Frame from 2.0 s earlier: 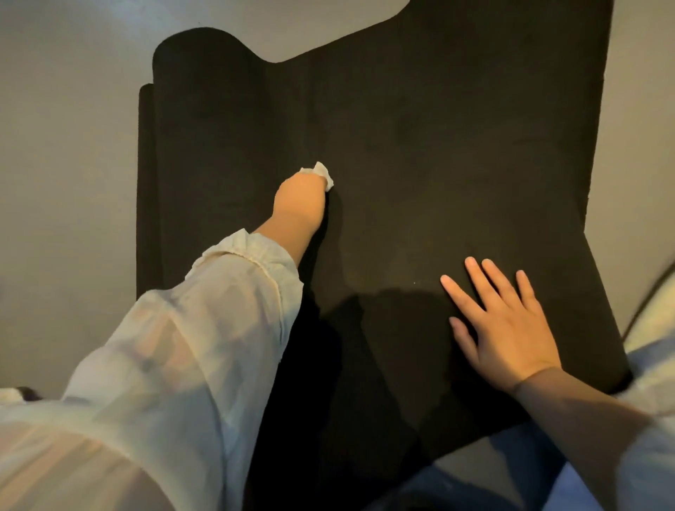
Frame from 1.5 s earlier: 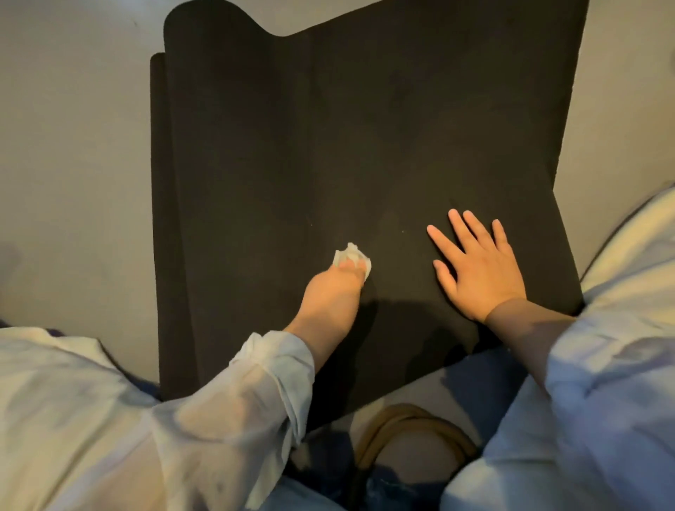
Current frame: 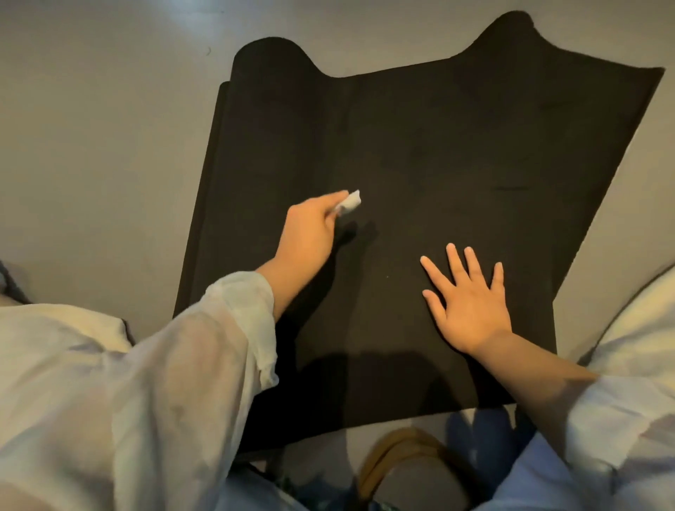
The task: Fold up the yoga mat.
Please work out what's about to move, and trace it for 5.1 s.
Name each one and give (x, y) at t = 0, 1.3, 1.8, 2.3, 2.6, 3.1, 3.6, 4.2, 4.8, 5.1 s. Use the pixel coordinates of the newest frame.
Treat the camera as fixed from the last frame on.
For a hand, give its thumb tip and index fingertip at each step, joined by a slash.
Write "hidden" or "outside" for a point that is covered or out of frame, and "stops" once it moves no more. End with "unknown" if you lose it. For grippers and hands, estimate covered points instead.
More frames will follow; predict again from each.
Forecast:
white wet wipe: (347, 203) (370, 344) (387, 308) (408, 154) (389, 174) (388, 249) (403, 205) (364, 320) (394, 300) (368, 306)
left hand: (332, 208)/(343, 192) (374, 363)/(380, 336) (369, 305)/(375, 283) (310, 281)/(311, 263) (311, 279)/(313, 261) stops
right hand: (427, 287)/(426, 252) (416, 309)/(410, 269) (402, 316)/(386, 287) (420, 159)/(417, 157) (406, 177)/(391, 167) (376, 267)/(376, 267) (423, 218)/(396, 190) (374, 315)/(357, 319) (406, 292)/(397, 301) (363, 312)/(362, 310)

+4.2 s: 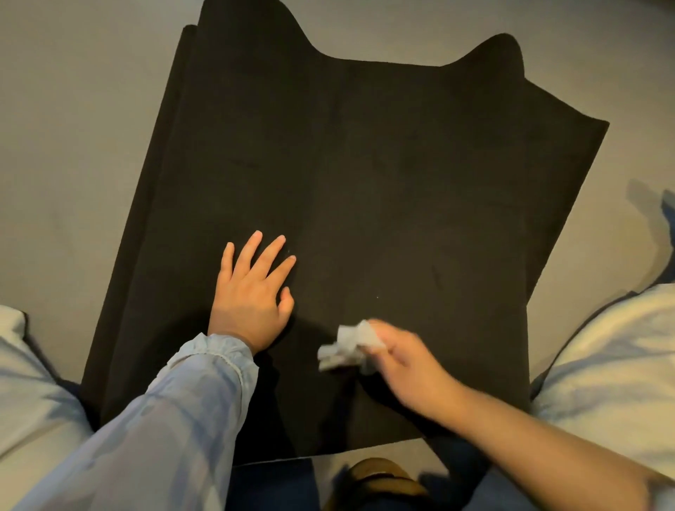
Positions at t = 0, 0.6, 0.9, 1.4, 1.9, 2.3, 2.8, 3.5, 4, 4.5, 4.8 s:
white wet wipe: (350, 348) (385, 329) (348, 326) (389, 273) (382, 366) (347, 399) (369, 383) (364, 167) (338, 321) (391, 386) (427, 193)
left hand: (284, 289)/(286, 262) (283, 288)/(285, 261) (283, 288)/(285, 260) (283, 288)/(287, 259) (284, 286)/(287, 257) (283, 286)/(286, 259) (284, 286)/(287, 258) (286, 286)/(287, 259) (284, 287)/(286, 258) (284, 288)/(285, 260) (351, 286)/(340, 262)
right hand: (361, 342)/(344, 347) (400, 321)/(388, 330) (345, 335)/(338, 328) (389, 285)/(379, 261) (377, 348)/(375, 363) (348, 396)/(333, 376) (370, 393)/(355, 370) (374, 168)/(367, 157) (344, 349)/(324, 337) (394, 370)/(398, 394) (427, 195)/(421, 209)

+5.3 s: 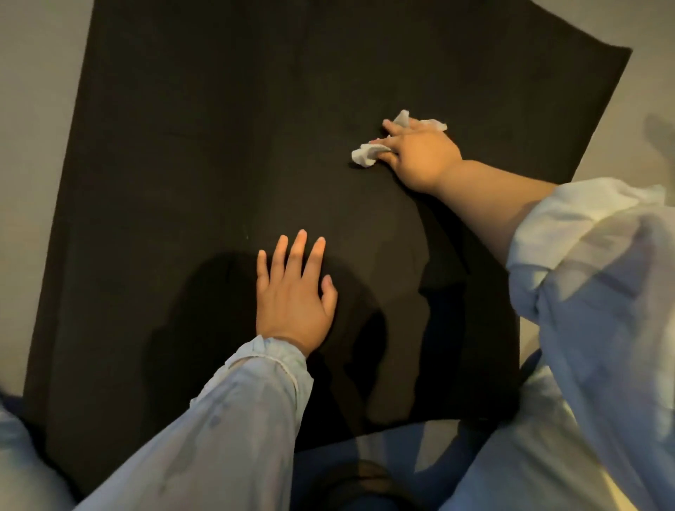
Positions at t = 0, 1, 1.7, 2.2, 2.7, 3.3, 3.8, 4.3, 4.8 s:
white wet wipe: (392, 139) (441, 131) (444, 384) (485, 355) (485, 328) (340, 357) (357, 332) (298, 299) (311, 340)
black yoga mat: (301, 205) (301, 205) (301, 205) (301, 205) (308, 224) (341, 222) (340, 208) (314, 203) (323, 229)
left hand: (325, 275)/(315, 244) (325, 273)/(313, 241) (325, 267)/(317, 228) (424, 411)/(424, 336) (401, 316)/(396, 308) (323, 174)/(331, 217) (382, 144)/(343, 148) (74, 142)/(55, 116) (139, 342)/(126, 259)
right hand: (376, 147)/(366, 139) (428, 135)/(417, 124) (428, 411)/(400, 373) (452, 418)/(468, 328) (460, 363)/(447, 308) (342, 392)/(310, 352) (336, 392)/(314, 331) (246, 450)/(273, 269) (283, 451)/(285, 335)

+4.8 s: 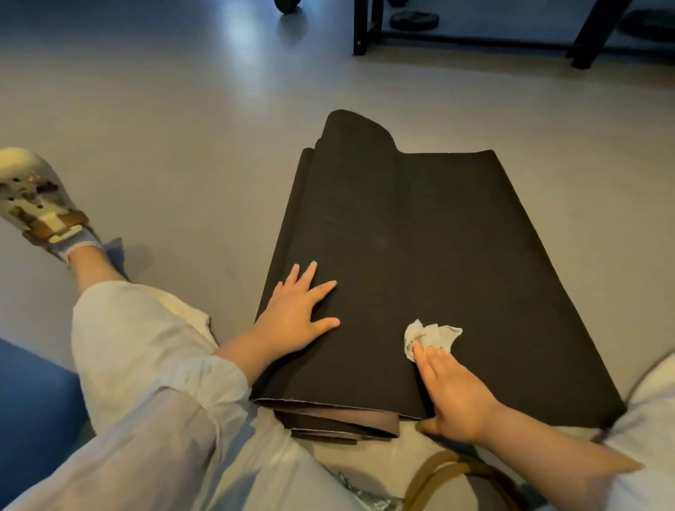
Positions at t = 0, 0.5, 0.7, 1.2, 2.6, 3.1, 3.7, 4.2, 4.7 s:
white wet wipe: (430, 338) (401, 289) (358, 237) (304, 196) (280, 268) (301, 397) (308, 321) (307, 255) (330, 177)
left hand: (339, 315)/(336, 272) (329, 318)/(327, 287) (297, 301)/(309, 289) (286, 295)/(299, 291) (262, 276)/(272, 259) (284, 398)/(300, 388) (280, 337)/(316, 324) (294, 284)/(317, 254) (314, 193)/(325, 170)
right hand: (409, 420)/(412, 335) (405, 328)/(392, 282) (370, 261)/(357, 230) (321, 200)/(313, 193) (322, 314)/(320, 296) (332, 351)/(323, 316) (341, 332)/(345, 296) (341, 334)/(344, 294) (406, 310)/(411, 293)

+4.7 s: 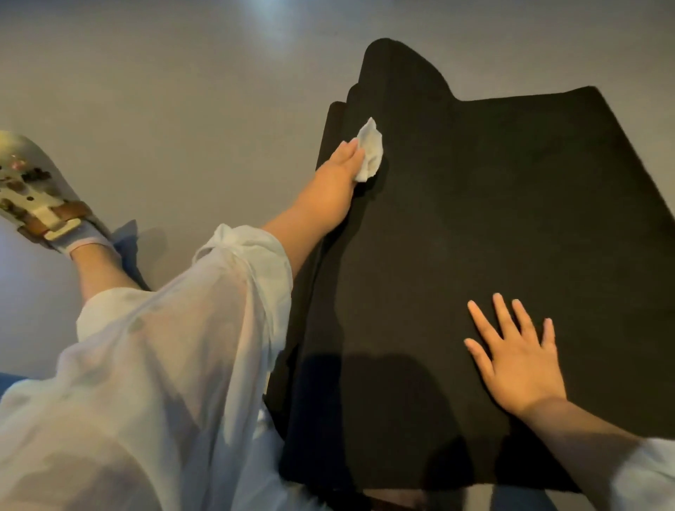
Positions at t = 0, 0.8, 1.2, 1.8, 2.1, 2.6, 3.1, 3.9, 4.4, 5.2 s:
white wet wipe: (368, 150) (407, 410) (433, 174) (412, 237) (395, 392) (385, 315) (403, 355) (462, 287) outside (457, 289)
left hand: (347, 174)/(360, 139) (387, 432)/(417, 424) (422, 169)/(431, 157) (392, 247)/(405, 225) (396, 430)/(396, 381) (355, 333)/(372, 298) (368, 375)/(394, 333) (449, 272)/(471, 280) outside (434, 286)/(458, 269)
right hand: (470, 331)/(474, 303) (469, 337)/(472, 300) (502, 351)/(490, 317) (503, 346)/(490, 312) (503, 347)/(491, 312) (502, 362)/(498, 322) (506, 373)/(502, 333) (530, 336)/(525, 303) (537, 334)/(537, 301) (543, 349)/(537, 312)

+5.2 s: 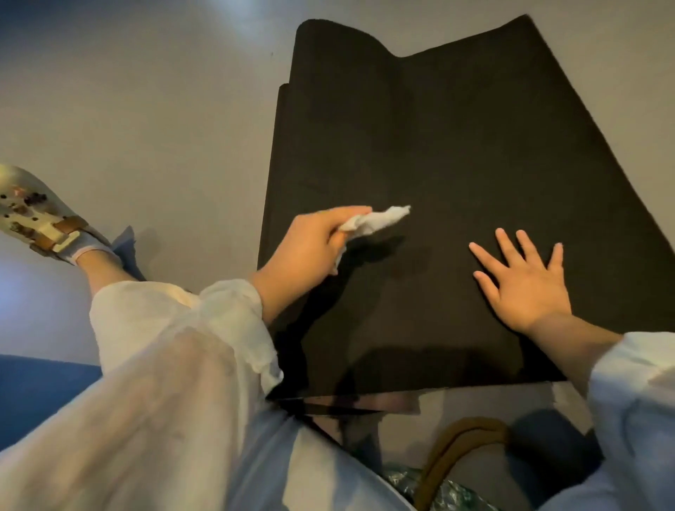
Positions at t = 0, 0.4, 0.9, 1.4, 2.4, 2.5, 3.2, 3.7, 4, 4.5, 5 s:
white wet wipe: (369, 223) (380, 105) (392, 199) (413, 336) (409, 205) (411, 227) (448, 382) (427, 337) (451, 333) (431, 277) (449, 165)
left hand: (348, 223)/(369, 206) (357, 124)/(368, 87) (377, 205)/(392, 187) (388, 323)/(406, 313) (394, 219)/(408, 209) (393, 241)/(411, 232) (433, 377)/(460, 370) (425, 367)/(434, 340) (440, 326)/(460, 329) (421, 267)/(402, 258) (372, 258)/(373, 238)
right hand: (477, 269)/(473, 238) (482, 274)/(479, 258) (481, 265)/(473, 240) (482, 266)/(474, 238) (480, 264)/(474, 236) (480, 264)/(474, 236) (483, 264)/(475, 239) (482, 264)/(474, 238) (480, 254)/(466, 249) (422, 268)/(417, 277) (453, 158)/(458, 161)

